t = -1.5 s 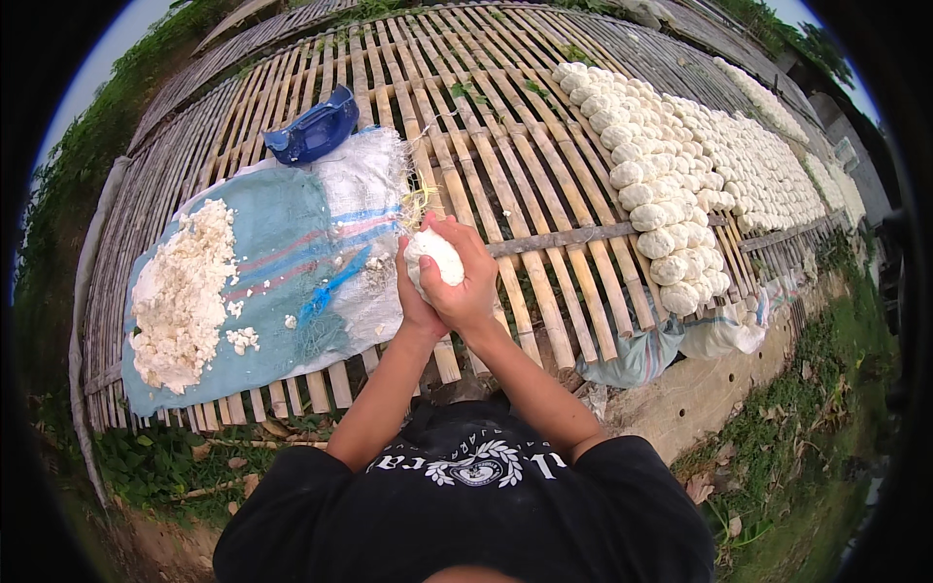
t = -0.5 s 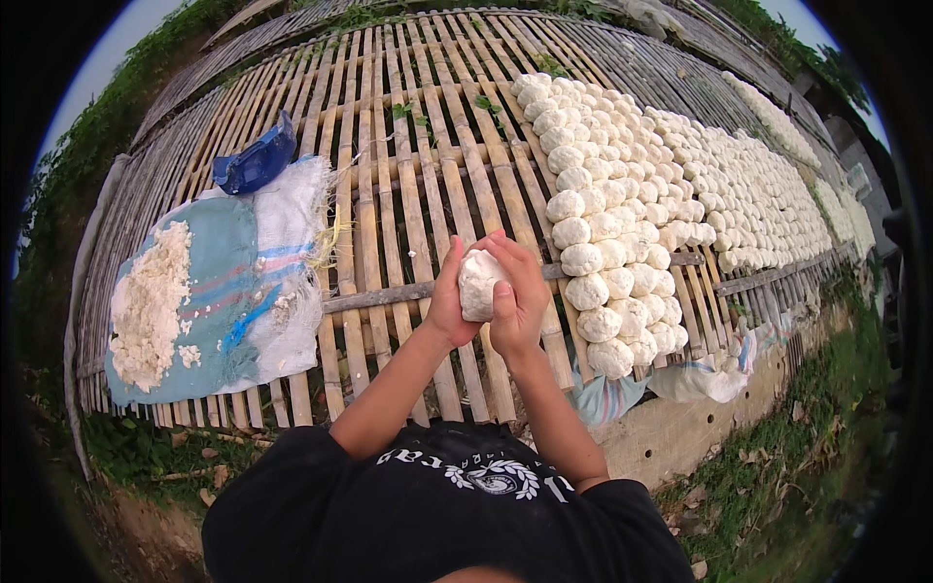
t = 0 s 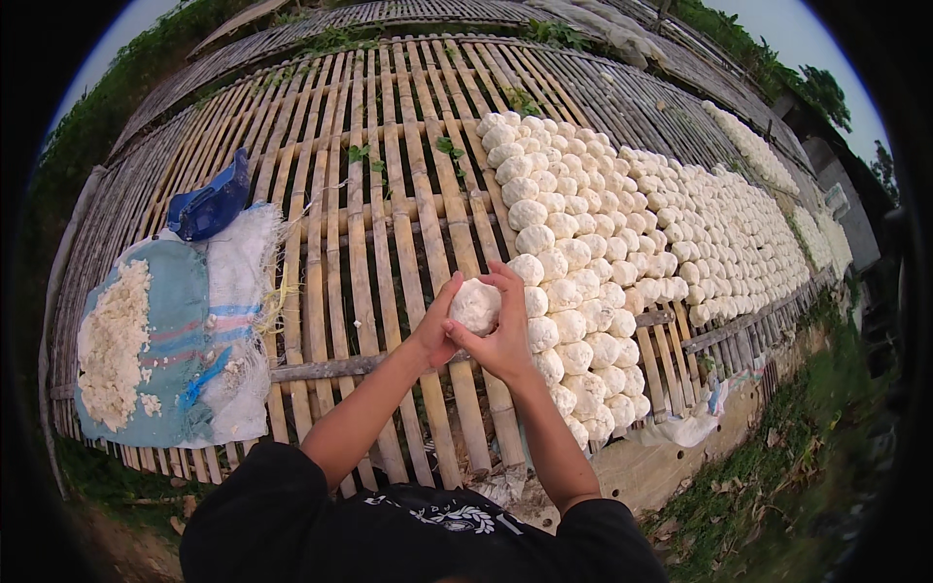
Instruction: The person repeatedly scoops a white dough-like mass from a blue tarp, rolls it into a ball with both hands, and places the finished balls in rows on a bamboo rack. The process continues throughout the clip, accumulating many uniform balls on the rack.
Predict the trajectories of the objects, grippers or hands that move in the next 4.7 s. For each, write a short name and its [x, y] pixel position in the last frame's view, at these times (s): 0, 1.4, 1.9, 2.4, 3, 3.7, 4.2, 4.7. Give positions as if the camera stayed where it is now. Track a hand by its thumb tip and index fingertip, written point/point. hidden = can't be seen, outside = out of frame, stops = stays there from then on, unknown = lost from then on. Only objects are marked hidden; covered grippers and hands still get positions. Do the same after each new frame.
white dough ball: [475, 306] [506, 247] stops
white dough ball: hidden hidden hidden hidden hidden [106, 344] [89, 370] [121, 333]
left hand: [454, 272]/[494, 285] [474, 215]/[474, 214] [205, 416]/[211, 413] [106, 368]/[98, 358] [98, 374]/[96, 362] [107, 390]/[109, 381] [81, 366]/[88, 350] [113, 332]/[125, 319]
right hand: [460, 318]/[485, 269] [558, 391]/[548, 384] [368, 393]/[363, 394] [158, 387]/[161, 380] [108, 367]/[91, 345] [107, 360]/[103, 331] [87, 385]/[74, 354] [107, 339]/[115, 319]

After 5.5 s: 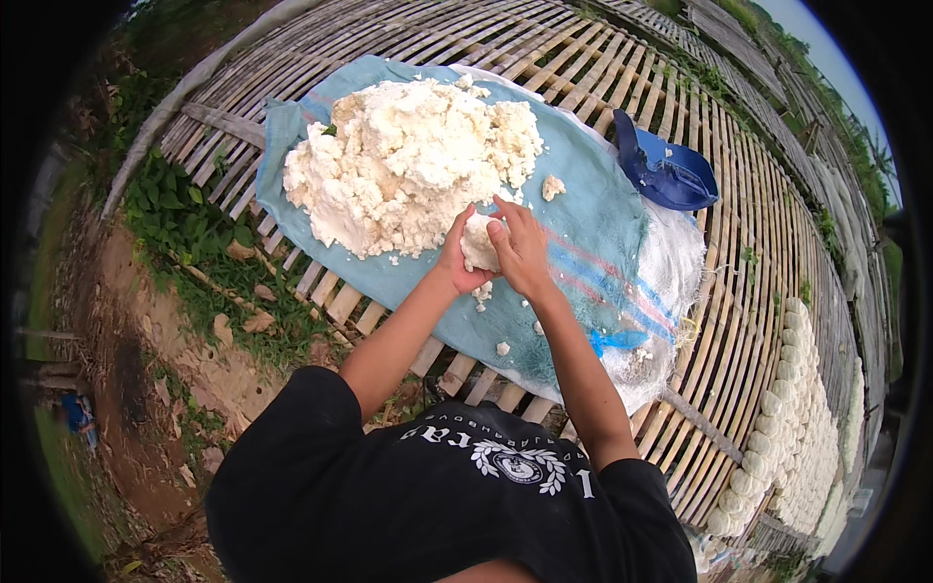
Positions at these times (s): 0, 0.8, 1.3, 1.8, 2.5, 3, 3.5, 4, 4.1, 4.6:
white dough ball: [480, 242] [473, 264] [548, 264] [647, 310] [742, 431] [770, 455] [775, 457] [759, 432] [757, 429] [775, 389]
left hand: [465, 204]/[496, 215] [462, 226]/[495, 232] [549, 223]/[572, 229] [652, 265]/[669, 283] [757, 402]/[761, 401] [777, 426]/[784, 428] [785, 424]/[786, 434] [764, 400]/[767, 415] [760, 395]/[762, 411] [746, 384]/[737, 393]
right hand: [499, 224]/[502, 205] [492, 251]/[499, 227] [570, 243]/[579, 228] [663, 301]/[674, 282] [765, 437]/[770, 415] [772, 461]/[785, 452] [781, 463]/[793, 449] [755, 446]/[777, 423] [753, 444]/[774, 419] [777, 391]/[776, 377]

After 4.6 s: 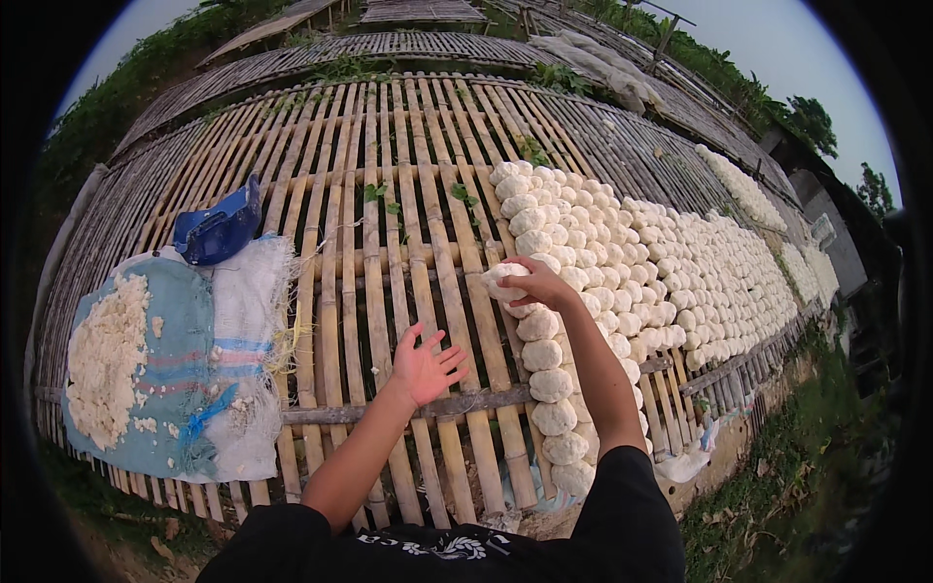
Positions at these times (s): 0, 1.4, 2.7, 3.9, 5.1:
white dough ball: hidden hidden [140, 370] [155, 398] [151, 373]
left hand: [419, 323]/[446, 333] [127, 402]/[118, 397] [149, 390]/[131, 352] [140, 394]/[147, 381] [133, 362]/[142, 349]
right hand: [498, 284]/[500, 267] [344, 417]/[340, 392] [130, 349]/[136, 358] [176, 324]/[178, 319] [142, 360]/[150, 351]

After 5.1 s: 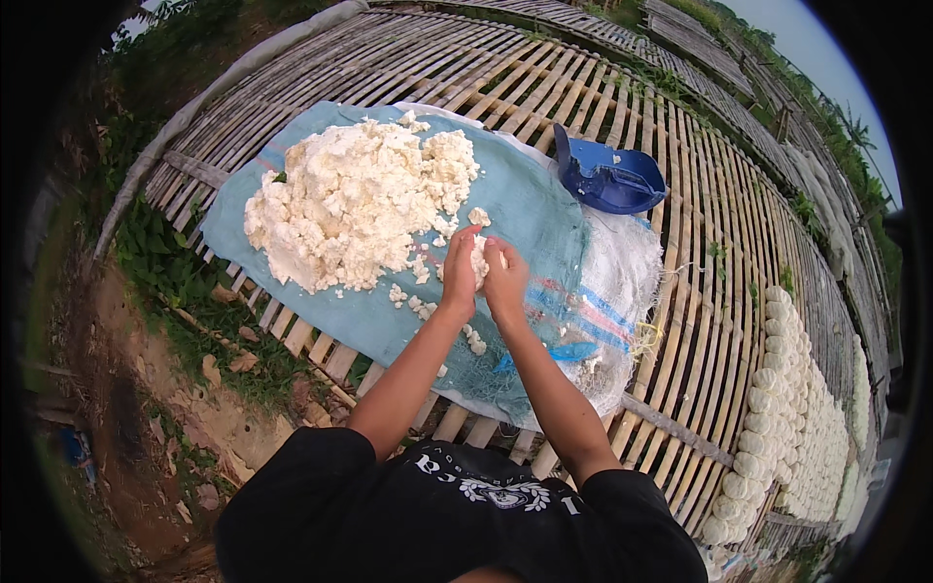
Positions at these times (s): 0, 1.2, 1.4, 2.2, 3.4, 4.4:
white dough ball: [478, 261] [468, 275] [472, 277] [479, 287] [505, 294] [644, 404]
left hand: [463, 234]/[472, 225] [443, 234]/[485, 236] [449, 241]/[486, 243] [473, 247]/[507, 259] [489, 251]/[528, 260] [640, 366]/[650, 380]
right hand: [487, 243]/[487, 236] [452, 262]/[469, 227] [462, 250]/[476, 234] [497, 258]/[501, 238] [494, 274]/[507, 253] [643, 427]/[670, 394]

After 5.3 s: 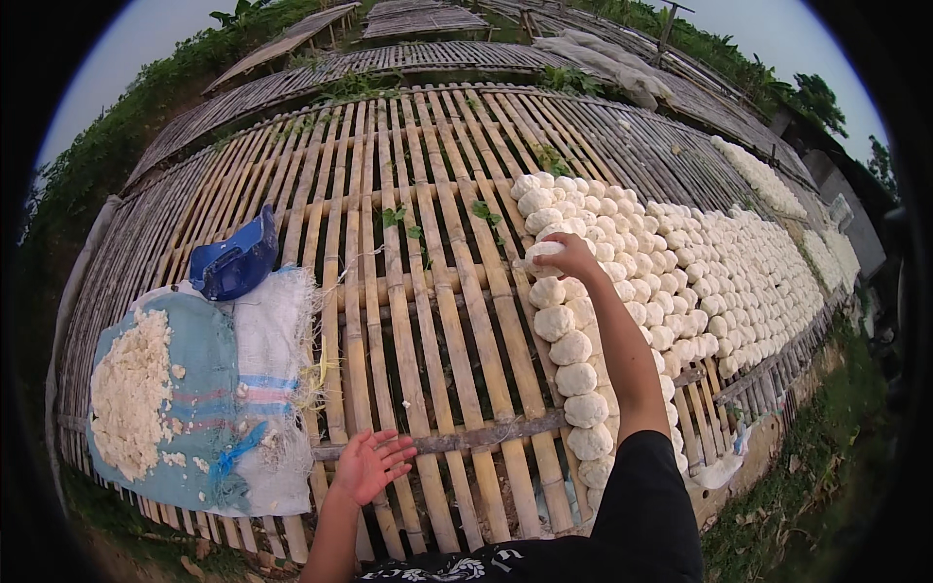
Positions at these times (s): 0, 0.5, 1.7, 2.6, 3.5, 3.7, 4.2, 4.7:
white dough ball: hidden hidden hidden hidden [164, 429] [158, 427] [150, 411] [157, 439]
left hand: [366, 429]/[394, 435] [349, 428]/[371, 431] [152, 428]/[147, 423] [163, 414]/[157, 400] [150, 432]/[149, 424] [143, 425]/[148, 422] [135, 417]/[142, 405] [146, 419]/[153, 404]
right hand: [535, 263]/[542, 245] [534, 280]/[536, 258] [343, 494]/[338, 485] [183, 424]/[184, 419] [160, 419]/[168, 409] [152, 418]/[161, 416] [140, 417]/[146, 397] [144, 441]/[135, 423]

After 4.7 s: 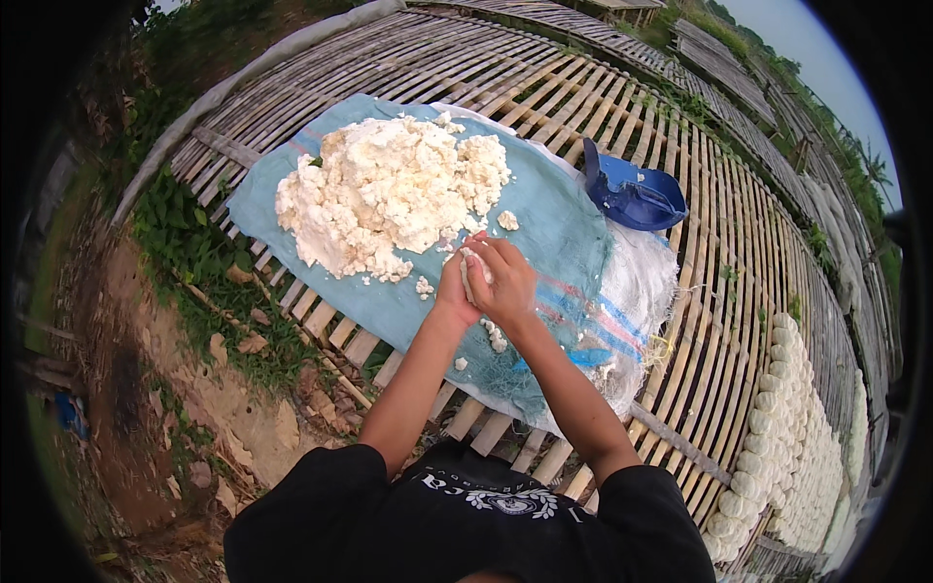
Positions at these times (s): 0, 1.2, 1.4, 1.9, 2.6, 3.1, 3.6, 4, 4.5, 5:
white dough ball: [475, 274] [483, 253] [467, 250] [424, 270] [491, 281] [513, 288] [529, 291] [519, 305] [522, 311] [555, 322]
left hand: [463, 239]/[485, 233] [456, 223]/[489, 220] [434, 232]/[467, 223] [391, 252]/[418, 243] [469, 252]/[500, 248] [488, 247]/[529, 252] [496, 247]/[532, 253] [504, 261]/[532, 262] [499, 270]/[540, 278] [530, 277]/[566, 274]
right hand: [469, 267]/[471, 239] [488, 252]/[508, 217] [476, 279]/[489, 247] [578, 228]/[576, 219] [518, 247]/[513, 233] [517, 269]/[529, 247] [525, 283]/[542, 255] [521, 293]/[532, 264] [520, 301]/[534, 276] [579, 348]/[582, 294]

